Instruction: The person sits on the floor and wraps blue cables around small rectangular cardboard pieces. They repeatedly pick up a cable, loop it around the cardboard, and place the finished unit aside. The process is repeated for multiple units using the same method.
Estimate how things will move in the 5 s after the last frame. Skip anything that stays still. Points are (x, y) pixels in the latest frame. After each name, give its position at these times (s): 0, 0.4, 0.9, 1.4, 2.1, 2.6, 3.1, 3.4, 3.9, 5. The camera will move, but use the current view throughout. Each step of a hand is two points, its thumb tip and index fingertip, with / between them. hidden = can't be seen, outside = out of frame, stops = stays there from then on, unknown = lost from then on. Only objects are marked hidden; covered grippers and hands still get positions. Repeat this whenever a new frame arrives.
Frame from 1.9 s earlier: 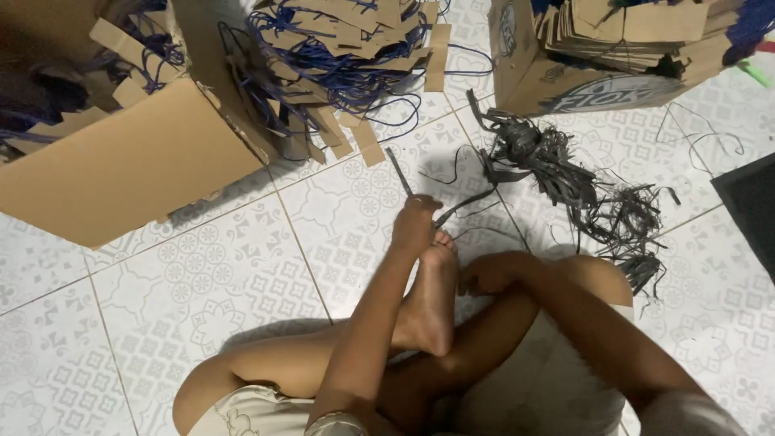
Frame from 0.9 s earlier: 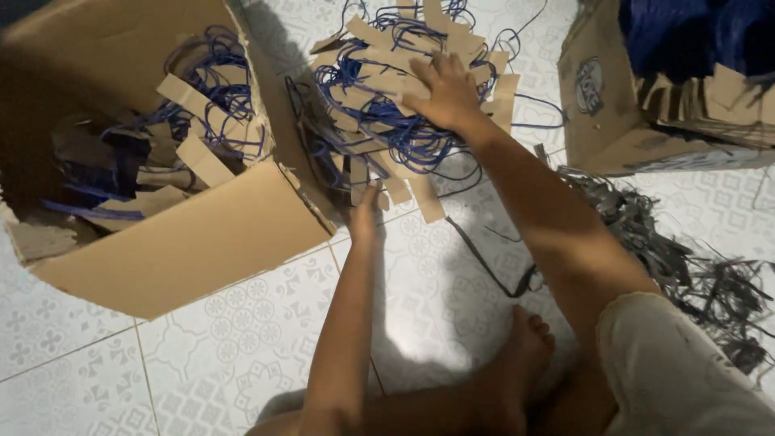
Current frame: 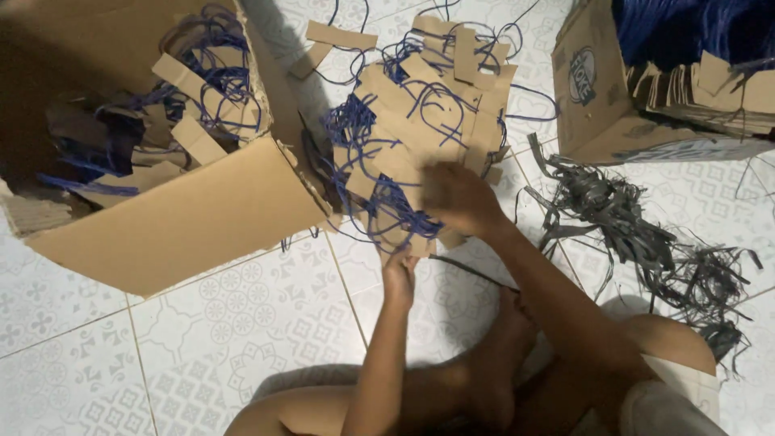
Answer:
pile of cardboard strips with blue cords: (421, 133) (413, 155) (413, 155) (413, 139) (417, 119) (421, 179) stops
cardboard strip with blue cord loop: hidden (462, 158) (425, 331) (425, 331) (425, 331) (425, 331) (425, 331) (425, 331) (425, 331) (431, 335)
cardboard strip with blue cord loop: (288, 240) (288, 240) (288, 240) (275, 251) (333, 266) (406, 329) (419, 357) (418, 359) (410, 344) (416, 361)
left hand: (408, 247)/(398, 235) (397, 287)/(345, 273) (344, 297)/(322, 285) (300, 261)/(268, 242) (336, 279)/(341, 268) (380, 335)/(389, 318) (394, 348)/(382, 312) (378, 348)/(389, 324) (349, 322)/(354, 303) (392, 337)/(399, 318)
right hand: (420, 208)/(427, 173) (512, 183)/(508, 184) (446, 288)/(448, 268) (368, 259)/(357, 257) (418, 235)/(413, 228) (455, 334)/(418, 305) (440, 349)/(437, 332) (443, 342)/(436, 325) (416, 388)/(435, 376) (462, 333)/(459, 308)

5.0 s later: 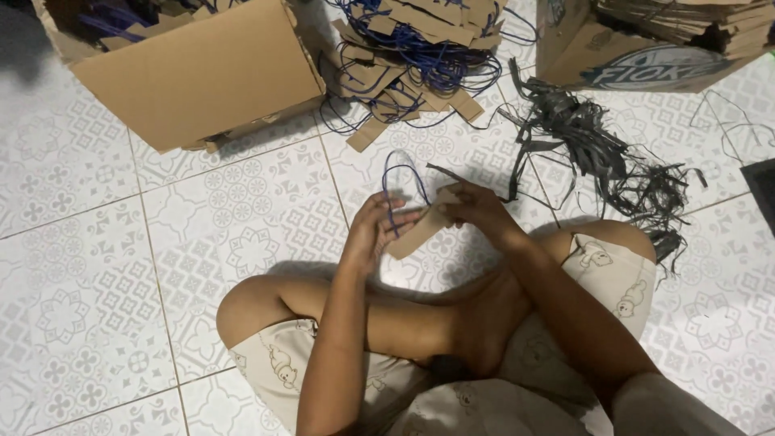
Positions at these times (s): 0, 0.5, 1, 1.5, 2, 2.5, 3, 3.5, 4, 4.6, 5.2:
cardboard strip with blue cord loop: (421, 229) (427, 235) (414, 225) (421, 220) (425, 223) (421, 221) (410, 222) (425, 224) (403, 227) stops
cardboard strip with blue cord loop: (406, 220) (409, 224) (416, 234) (420, 224) (426, 225) (421, 223) (411, 223) (425, 225) (404, 229) stops
left hand: (386, 203)/(393, 193) (376, 187)/(390, 177) (370, 191)/(378, 187) (409, 211)/(407, 197) (413, 220)/(410, 214) (405, 200)/(406, 194) (391, 206)/(387, 204) (420, 241)/(418, 211) (438, 247)/(427, 215) (446, 253)/(432, 219) (448, 258)/(433, 220)
right hand: (447, 209)/(446, 194) (443, 214)/(441, 201) (440, 217)/(441, 211) (440, 206)/(441, 203) (440, 198)/(438, 192) (438, 191)/(437, 182) (425, 197)/(423, 189) (440, 239)/(430, 202) (438, 224)/(432, 211) (413, 189)/(408, 190) (401, 181)/(387, 177)

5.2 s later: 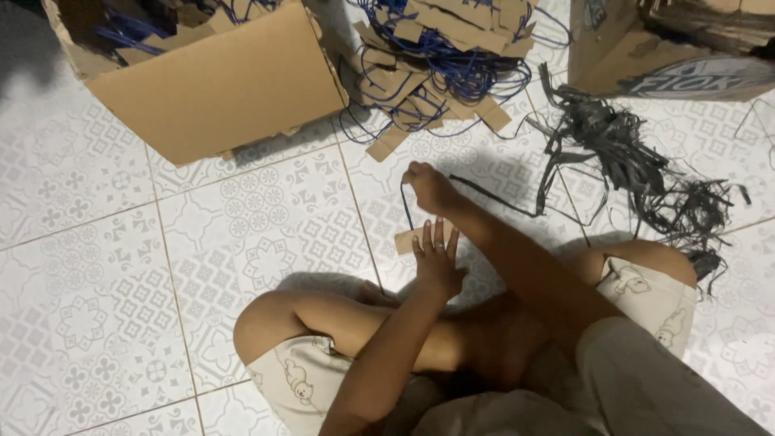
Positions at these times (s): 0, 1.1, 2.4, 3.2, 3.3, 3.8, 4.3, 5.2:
cardboard strip with blue cord loop: (419, 239) hidden (424, 236) (438, 231) stops
cardboard strip with blue cord loop: (419, 240) hidden (424, 237) (438, 232) stops
right hand: (420, 188)/(405, 183) (447, 191)/(457, 185) (436, 173)/(434, 170) (463, 245)/(455, 216) (463, 245)/(455, 216) (459, 238)/(456, 219) (460, 236)/(458, 215) (466, 221)/(466, 210)

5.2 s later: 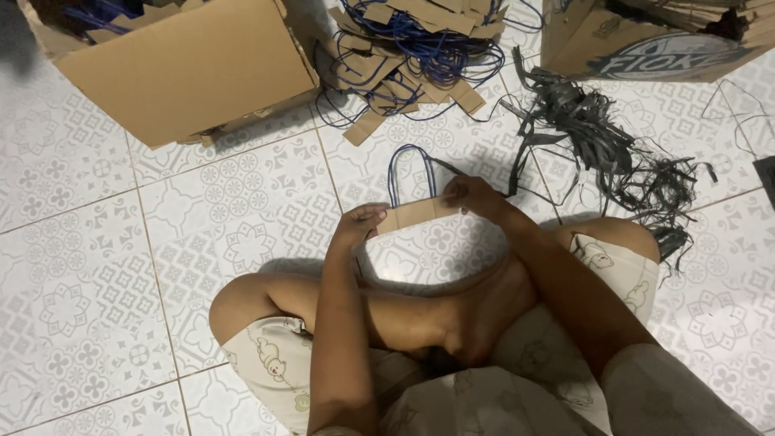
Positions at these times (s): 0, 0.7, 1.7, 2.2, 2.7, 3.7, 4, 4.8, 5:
cardboard strip with blue cord loop: (466, 97) (466, 97) (466, 97) (466, 97) (466, 97) (466, 97) (466, 97) (466, 93) (475, 76)
left hand: (389, 212)/(385, 209) (377, 203)/(379, 206) (381, 237)/(372, 206) (393, 228)/(387, 207) (421, 226)/(424, 205) (440, 241)/(426, 206) (443, 233)/(433, 200) (428, 211)/(433, 202) (431, 213)/(432, 201)
right hand: (444, 204)/(445, 194) (451, 190)/(451, 181) (441, 214)/(438, 184) (442, 211)/(437, 189) (450, 217)/(447, 195) (447, 209)/(435, 205) (446, 201)/(435, 196) (472, 112)/(476, 99) (481, 82)/(480, 85)

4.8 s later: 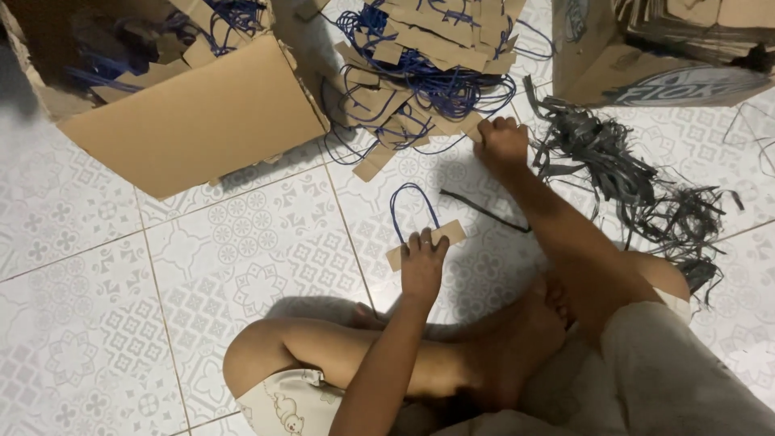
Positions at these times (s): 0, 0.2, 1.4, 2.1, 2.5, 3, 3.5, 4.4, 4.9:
cardboard strip with blue cord loop: (475, 126) (484, 114) (436, 248) (426, 248) (427, 247) (428, 253) (428, 253) hidden hidden
cardboard strip with blue cord loop: hidden hidden (419, 182) (419, 177) (442, 159) (469, 157) (428, 236) (431, 255) (423, 251)
left hand: (437, 249)/(442, 241) (440, 252)/(441, 239) (427, 257)/(416, 229) (440, 266)/(442, 236) (431, 260)/(445, 237) (428, 241)/(427, 219) (391, 229)/(393, 226) (409, 238)/(405, 232) (400, 237)/(398, 231)
right hand: (481, 143)/(484, 131) (490, 119)/(489, 122) (456, 241)/(451, 227) (434, 202)/(424, 195) (462, 161)/(461, 158) (507, 154)/(502, 166) (478, 225)/(469, 226) (430, 230)/(442, 208) (458, 186)/(459, 172)

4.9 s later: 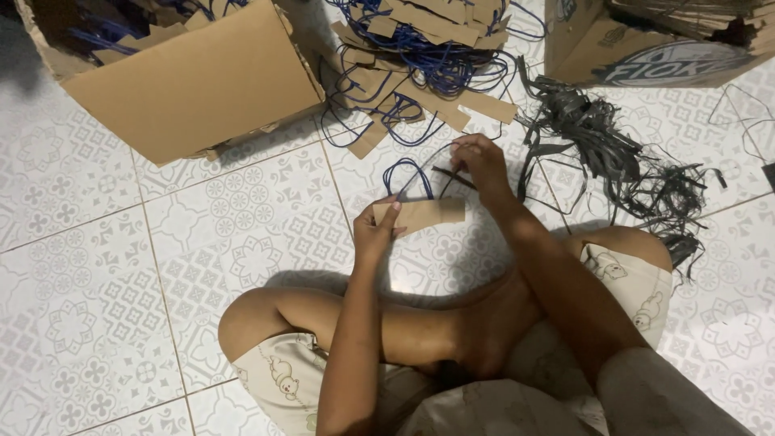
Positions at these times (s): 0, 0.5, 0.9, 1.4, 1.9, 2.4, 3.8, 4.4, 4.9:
left hand: (397, 203)/(395, 199) (391, 199)/(389, 195) (388, 199)/(391, 204) (379, 198)/(386, 207) (378, 199)/(389, 214) (432, 233)/(427, 196) (396, 239)/(394, 221) (409, 240)/(402, 226) (421, 252)/(407, 224)
right hand: (453, 154)/(454, 142) (441, 180)/(442, 164) (451, 192)/(446, 180) (442, 191)/(442, 184) (445, 196)/(446, 193) (445, 208)/(449, 197) (443, 221)/(433, 207) (440, 223)/(431, 212) (441, 228)/(436, 218)

